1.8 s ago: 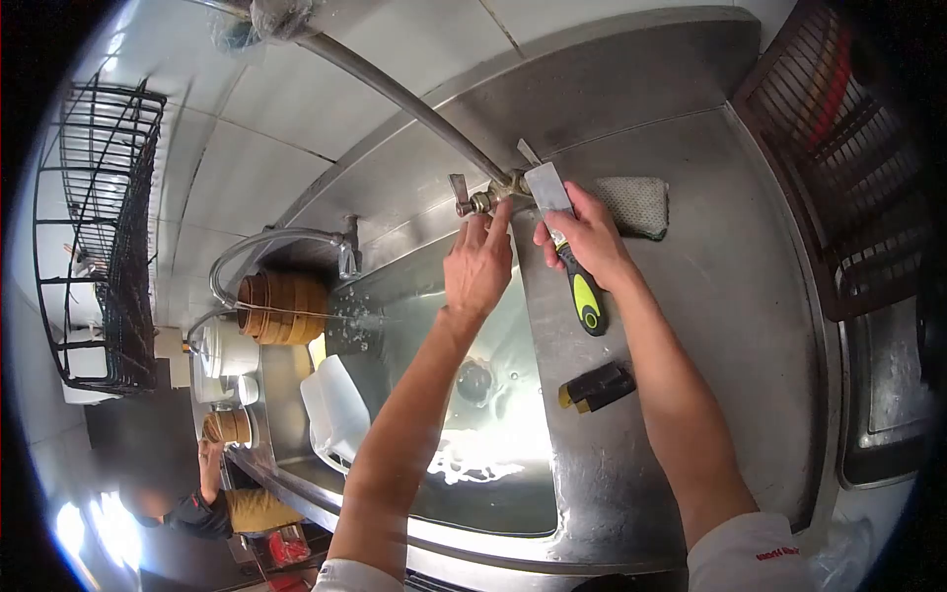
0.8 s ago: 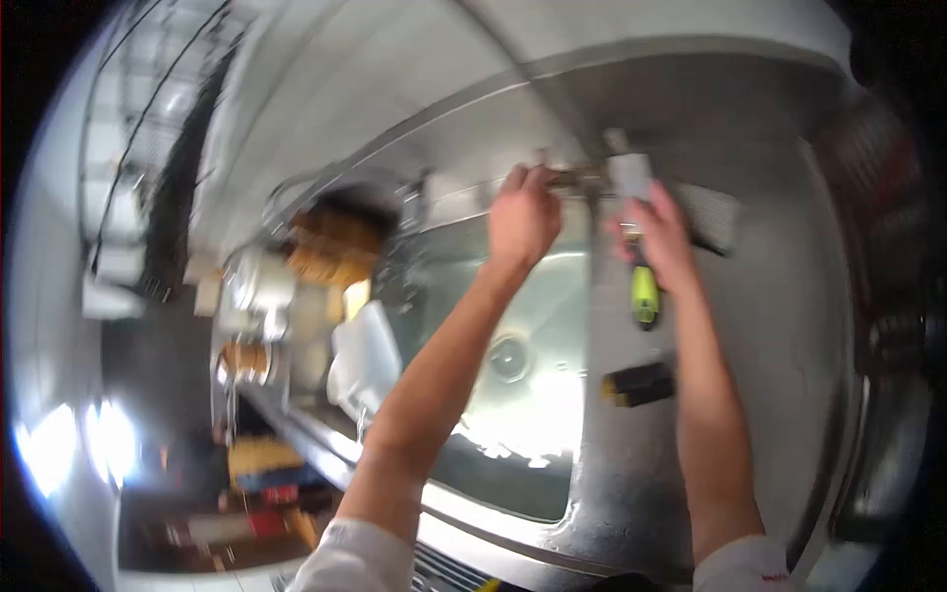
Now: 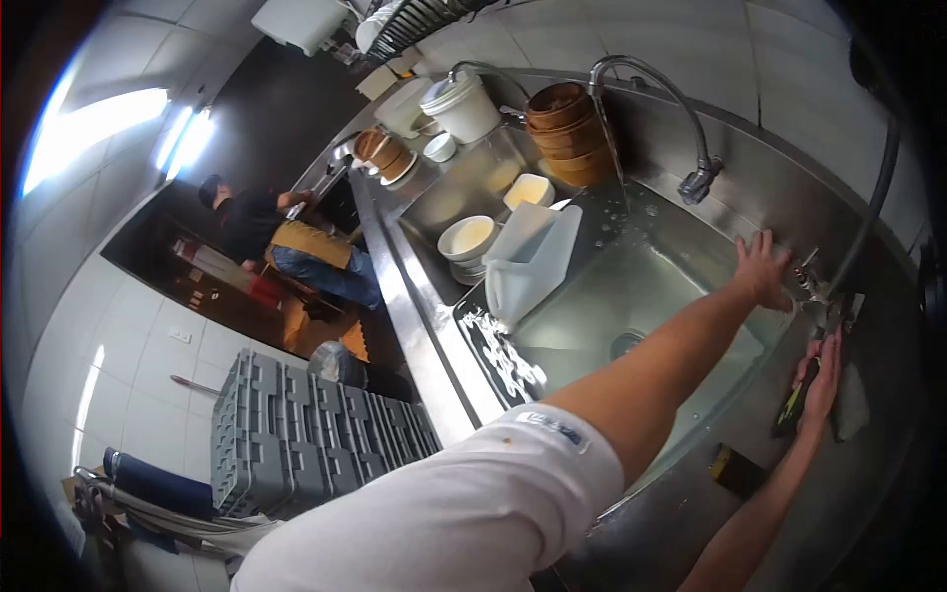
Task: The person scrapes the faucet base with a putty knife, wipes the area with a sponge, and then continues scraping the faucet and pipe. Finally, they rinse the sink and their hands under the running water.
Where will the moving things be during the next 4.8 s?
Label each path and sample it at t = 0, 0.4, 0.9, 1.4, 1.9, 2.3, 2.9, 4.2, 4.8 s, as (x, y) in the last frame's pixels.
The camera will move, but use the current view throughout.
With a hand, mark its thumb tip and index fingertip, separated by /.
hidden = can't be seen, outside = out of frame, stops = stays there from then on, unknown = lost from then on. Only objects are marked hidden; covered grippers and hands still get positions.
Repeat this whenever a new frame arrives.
left hand: (785, 307)/(777, 250) (782, 263)/(729, 209) stops
right hand: (827, 337)/(832, 318) (819, 345)/(832, 323) (819, 345)/(836, 321) (823, 335)/(831, 316) (825, 334)/(832, 319) (827, 326)/(832, 316) (831, 318)/(831, 310) (820, 331)/(823, 336) (822, 323)/(827, 333)

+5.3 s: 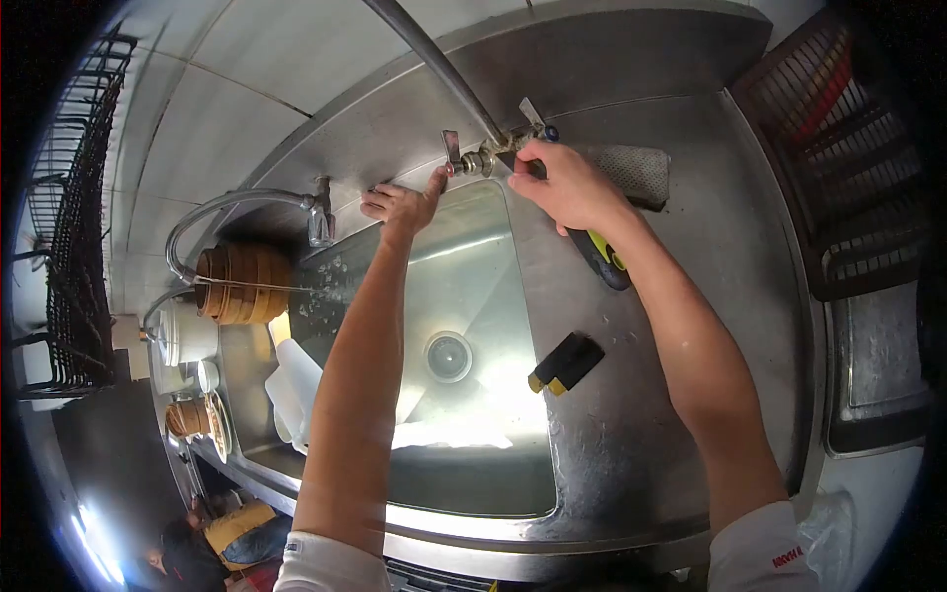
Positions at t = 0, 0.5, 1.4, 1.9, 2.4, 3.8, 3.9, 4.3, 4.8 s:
putty knife with green and black handle: (571, 225) (551, 240) (610, 261) (616, 259) (613, 258) (610, 253) (615, 247) (617, 248) (613, 256)
faucet lever handle with blue cap: (539, 121) (539, 121) (539, 121) (539, 121) (539, 121) hidden hidden (557, 131) (554, 142)
right hand: (512, 180)/(527, 176) (506, 184)/(523, 176) (590, 210)/(604, 189) (596, 202)/(608, 182) (597, 199)/(598, 186) (611, 192)/(597, 202) (622, 188)/(605, 197) (621, 189)/(605, 197) (613, 191)/(600, 201)

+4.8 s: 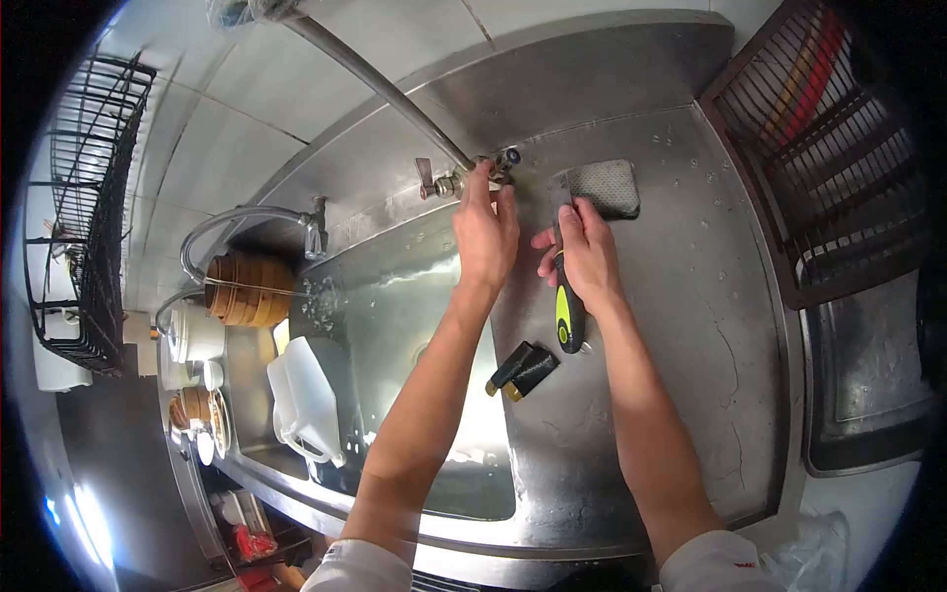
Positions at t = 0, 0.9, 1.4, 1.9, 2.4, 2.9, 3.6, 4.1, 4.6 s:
putty knife with green and black handle: (565, 269) (568, 261) (565, 261) (562, 262) (563, 264) (564, 259) (611, 251) (639, 243) (639, 243)
left hand: (504, 186)/(495, 171) (489, 180)/(487, 183) (276, 77)/(285, 75) (275, 107)/(283, 107) (275, 124)/(282, 122) (274, 103)/(281, 103) (358, 494)/(350, 480) (353, 500)/(341, 485) (352, 500)/(340, 486)
right hand: (564, 208)/(553, 218) (570, 205)/(558, 213) (572, 205)/(560, 215) (567, 202)/(558, 216) (563, 205)/(556, 212) (555, 211)/(555, 215) (632, 203)/(659, 179) (470, 179)/(476, 192) (488, 166)/(492, 181)

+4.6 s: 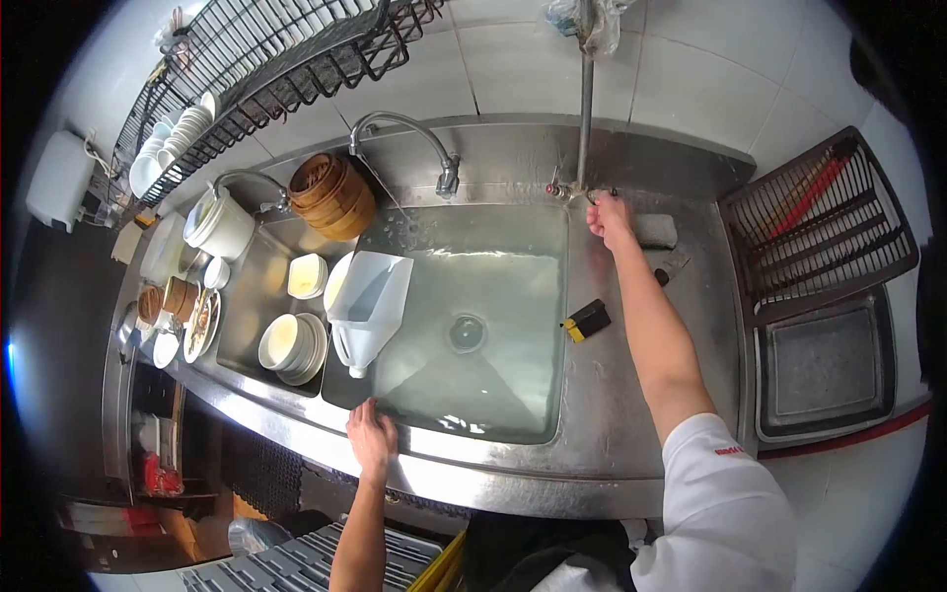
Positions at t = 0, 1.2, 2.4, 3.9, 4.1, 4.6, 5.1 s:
right hand: (599, 192)/(594, 202) (533, 56)/(527, 57) (536, 45)/(531, 51) (625, 254)/(629, 247) (614, 235)/(620, 230) (600, 199)/(611, 194) (617, 177)/(617, 187)

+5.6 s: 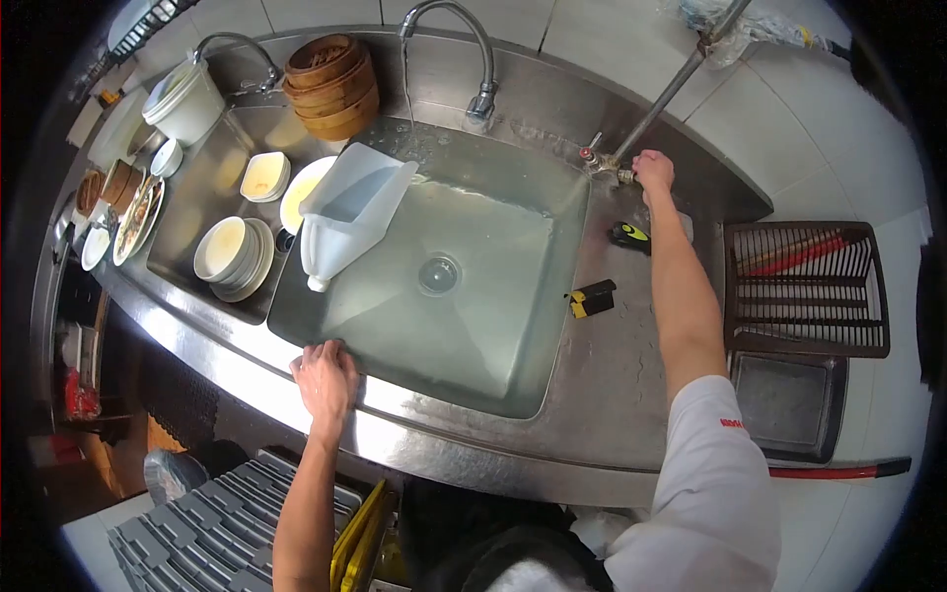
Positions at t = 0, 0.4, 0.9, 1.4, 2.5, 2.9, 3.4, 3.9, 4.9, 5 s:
putty knife with green and black handle: (644, 241) (644, 241) (656, 270) (643, 253) (623, 227) (625, 227) (621, 230) (627, 228) (633, 210) (643, 200)
left hand: (343, 356)/(340, 351) (341, 355)/(340, 351) (340, 348)/(340, 340) (606, 366)/(606, 328) (648, 122)/(648, 156) (635, 133)/(644, 156) (634, 134)/(642, 153) (623, 145)/(639, 154) stops
right hand: (645, 158)/(640, 152) (648, 173)/(652, 173) (636, 262)/(655, 255) (641, 241)/(648, 234) (629, 202)/(630, 199) (631, 199)/(630, 199) (629, 200)/(627, 197) (632, 198)/(630, 194) (642, 178)/(641, 183) (652, 168)/(650, 173)

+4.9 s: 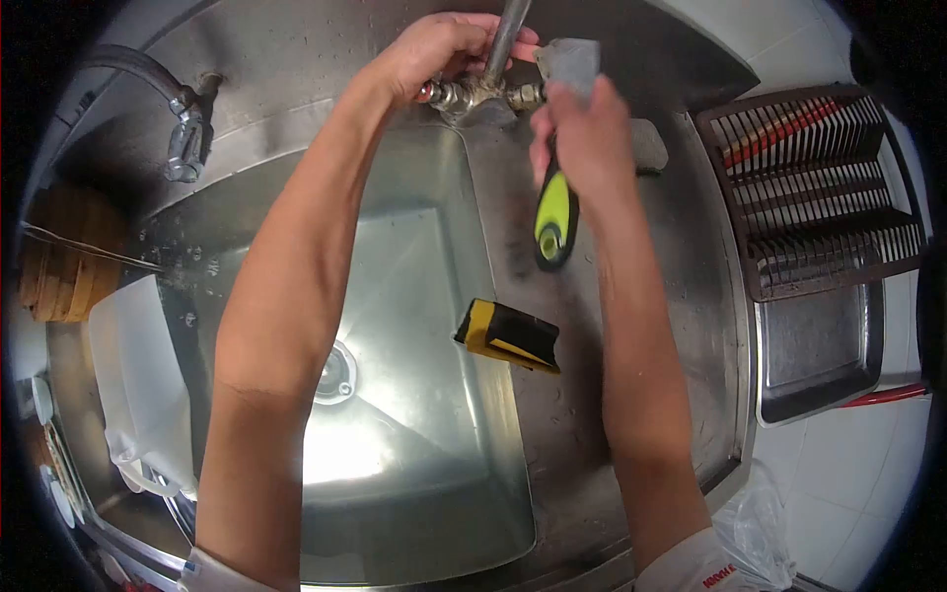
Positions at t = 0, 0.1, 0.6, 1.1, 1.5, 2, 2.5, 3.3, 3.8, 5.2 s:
putty knife with green and black handle: (562, 155) (573, 127) (552, 194) (561, 187) (553, 170) (549, 175) (548, 170) (554, 178) (552, 175) (549, 185)
right hand: (559, 90)/(560, 100) (572, 62)/(571, 73) (543, 131)/(545, 138) (546, 122)/(551, 132) (543, 117)/(545, 126) (539, 117)/(541, 123) (536, 109)/(536, 115) (544, 114)/(545, 121) (545, 114)/(549, 124) (541, 107)/(545, 118)

